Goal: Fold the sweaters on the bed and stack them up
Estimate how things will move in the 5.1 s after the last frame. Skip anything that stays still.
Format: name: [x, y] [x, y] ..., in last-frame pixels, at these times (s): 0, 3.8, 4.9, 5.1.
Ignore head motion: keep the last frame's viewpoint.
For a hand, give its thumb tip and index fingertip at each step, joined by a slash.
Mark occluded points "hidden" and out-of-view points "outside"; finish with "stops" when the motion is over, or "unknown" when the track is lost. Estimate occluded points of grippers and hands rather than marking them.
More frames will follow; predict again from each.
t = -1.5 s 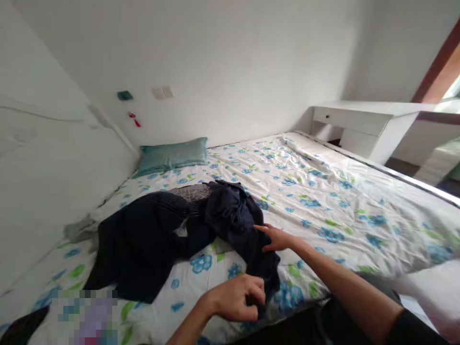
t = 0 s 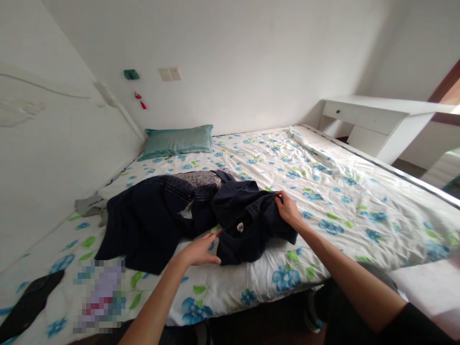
navy cable-knit sweater: [248, 220] [259, 227] stops
left hand: [218, 264]/[222, 233] [218, 270]/[207, 271] [140, 213]/[132, 206] [182, 219]/[176, 221]
right hand: [275, 198]/[273, 195] [301, 236]/[309, 231] [375, 179]/[373, 171] [338, 196]/[342, 195]

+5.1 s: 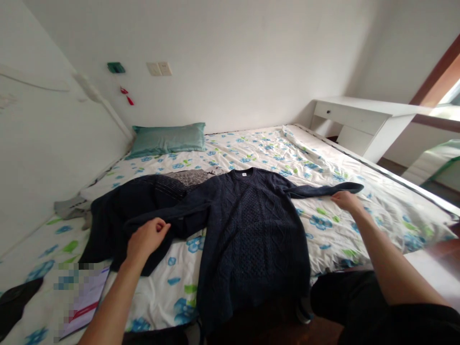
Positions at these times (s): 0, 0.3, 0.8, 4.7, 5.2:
navy cable-knit sweater: [253, 235] [254, 236] [258, 233] [262, 229] [261, 229]
left hand: [171, 227]/[165, 230] [211, 281]/[194, 281] [212, 268]/[199, 274] [128, 221]/[102, 216] unknown
right hand: [329, 203]/[332, 203] [304, 261]/[313, 256] [317, 238]/[325, 237] [294, 183]/[293, 177] [275, 207]/[269, 204]

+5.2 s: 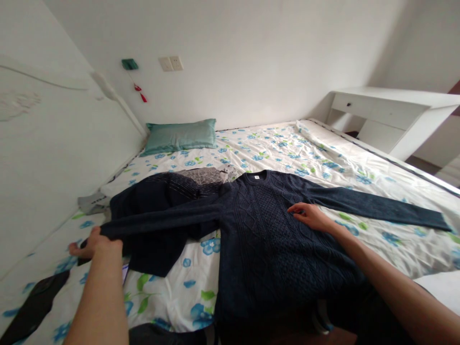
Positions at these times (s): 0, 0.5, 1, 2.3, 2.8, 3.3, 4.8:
navy cable-knit sweater: [276, 238] [276, 237] [273, 237] [266, 229] [262, 229] [264, 231] [269, 230]
right hand: [294, 217]/[287, 213] [309, 221]/[305, 213] [320, 219]/[321, 215] [327, 180]/[325, 179] [322, 174]/[325, 173] [322, 193]/[320, 186] [307, 263]/[304, 263]

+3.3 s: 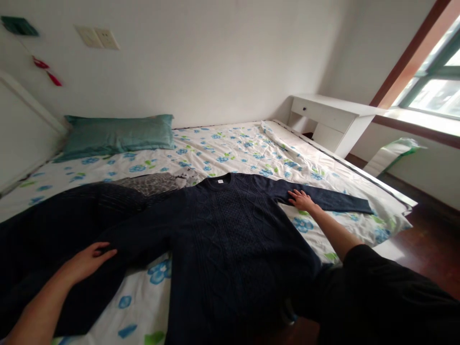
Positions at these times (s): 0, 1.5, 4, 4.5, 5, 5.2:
navy cable-knit sweater: [234, 244] [234, 246] [235, 247] [233, 252] stops
left hand: [110, 247]/[105, 248] [238, 335]/[233, 334] [0, 315]/outside outside outside [132, 226]/[127, 203]
right hand: [289, 200]/[288, 193] [271, 279]/[269, 279] unknown

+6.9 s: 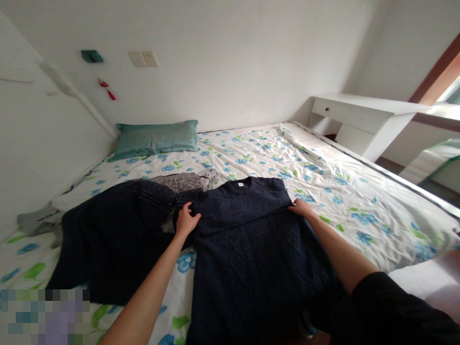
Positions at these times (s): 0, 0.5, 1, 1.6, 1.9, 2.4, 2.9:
navy cable-knit sweater: [253, 247] [250, 240] [257, 242] [256, 241] [255, 238] [258, 239] [260, 241]
left hand: [197, 213]/[192, 205] [211, 185]/[214, 187] [201, 191]/[201, 190] [231, 189]/[228, 188] [222, 180]/[219, 180] [223, 212]/[225, 202] [210, 242]/[211, 225]
right hand: [289, 208]/[292, 203] [278, 184]/[282, 185] [286, 185]/[287, 184] [279, 181]/[281, 183] [288, 177]/[292, 177] [276, 191]/[277, 184] [302, 216]/[302, 209]

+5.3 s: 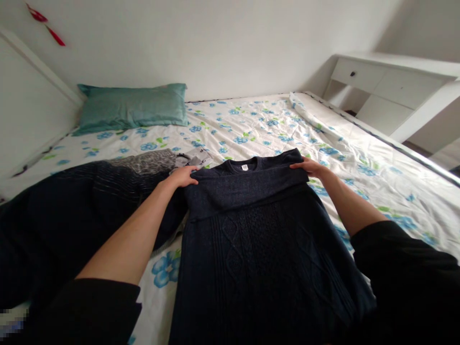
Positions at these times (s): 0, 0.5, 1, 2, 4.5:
navy cable-knit sweater: [259, 235] [259, 225] [256, 225] [264, 259] [272, 280]
right hand: [288, 167]/[290, 161] [286, 162]/[291, 159] [303, 161]/[309, 158] [314, 220]/[319, 215] [334, 260]/[331, 253]

